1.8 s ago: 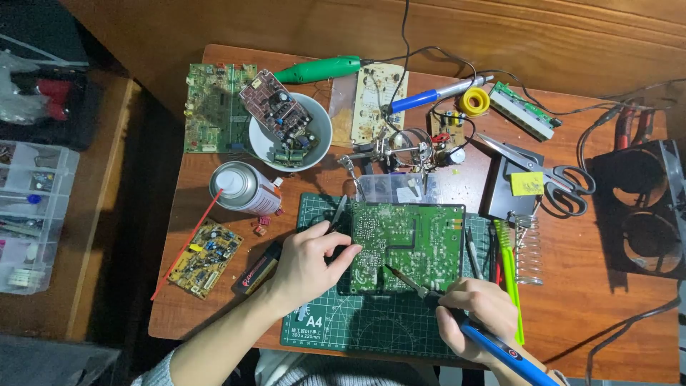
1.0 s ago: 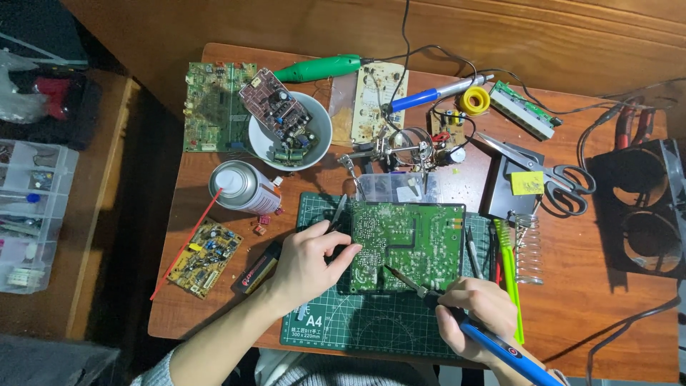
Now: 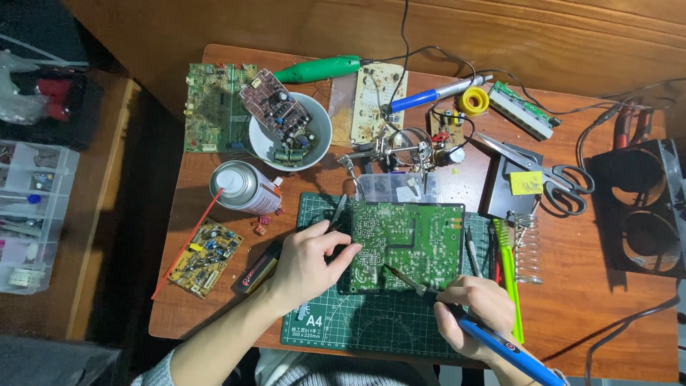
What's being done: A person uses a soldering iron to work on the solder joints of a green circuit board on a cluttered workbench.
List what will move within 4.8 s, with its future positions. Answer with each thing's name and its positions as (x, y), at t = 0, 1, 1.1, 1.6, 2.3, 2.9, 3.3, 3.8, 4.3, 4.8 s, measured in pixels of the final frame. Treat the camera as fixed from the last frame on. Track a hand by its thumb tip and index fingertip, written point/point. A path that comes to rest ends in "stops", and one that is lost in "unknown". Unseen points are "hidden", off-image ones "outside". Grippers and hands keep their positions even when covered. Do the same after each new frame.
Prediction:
blue soldering iron with black collar: (468, 325) (470, 325) (469, 325) (471, 325) (470, 324) (472, 328) (467, 326) (465, 328) (481, 335) (491, 342)
left hand: (358, 247)/(351, 243) (359, 248)/(350, 243) (358, 247)/(350, 243) (358, 247)/(350, 243) (358, 247)/(350, 243) (358, 248)/(349, 249) (358, 248)/(349, 249) (359, 248)/(350, 244) (359, 251)/(350, 248) (363, 259)/(354, 259)
right hand: (436, 303)/(441, 304) (438, 304)/(442, 304) (438, 304)/(443, 305) (439, 304)/(444, 305) (440, 302)/(445, 305) (440, 305)/(442, 308) (436, 303)/(442, 306) (434, 304)/(436, 308) (448, 307)/(450, 312) (461, 316)/(460, 325)

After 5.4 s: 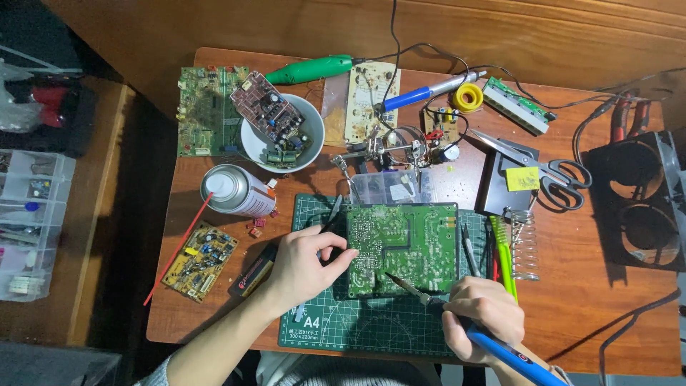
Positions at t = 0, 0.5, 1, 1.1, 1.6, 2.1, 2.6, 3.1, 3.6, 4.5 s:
blue soldering iron with black collar: (478, 337) (472, 329) (467, 326) (467, 326) (469, 330) (476, 338) (477, 341) (475, 343) (470, 339) (477, 337)
right hand: (445, 308)/(448, 317) (440, 304)/(446, 312) (437, 304)/(440, 306) (437, 304)/(440, 306) (437, 304)/(440, 308) (444, 310)/(445, 316) (444, 312)/(444, 316) (444, 317)/(444, 319) (441, 313)/(444, 317) (445, 310)/(449, 316)

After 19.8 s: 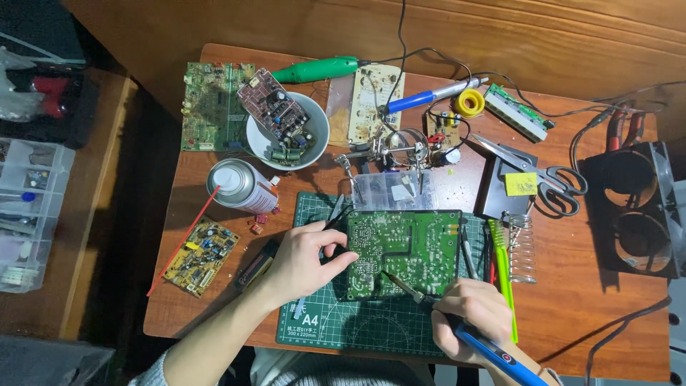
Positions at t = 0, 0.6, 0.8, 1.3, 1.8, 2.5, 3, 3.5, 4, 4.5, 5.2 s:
blue soldering iron with black collar: (465, 332) (464, 333) (466, 334) (465, 333) (465, 333) (467, 334) (466, 333) (466, 332) (464, 330) (467, 332) (476, 347)
left hand: (355, 256)/(347, 246) (355, 257)/(346, 246) (354, 257)/(347, 247) (355, 257)/(347, 246) (354, 258)/(347, 247) (355, 257)/(346, 247) (354, 257)/(347, 246) (355, 257)/(347, 246) (355, 257)/(347, 246) (354, 258)/(347, 246) (360, 260)/(350, 260)

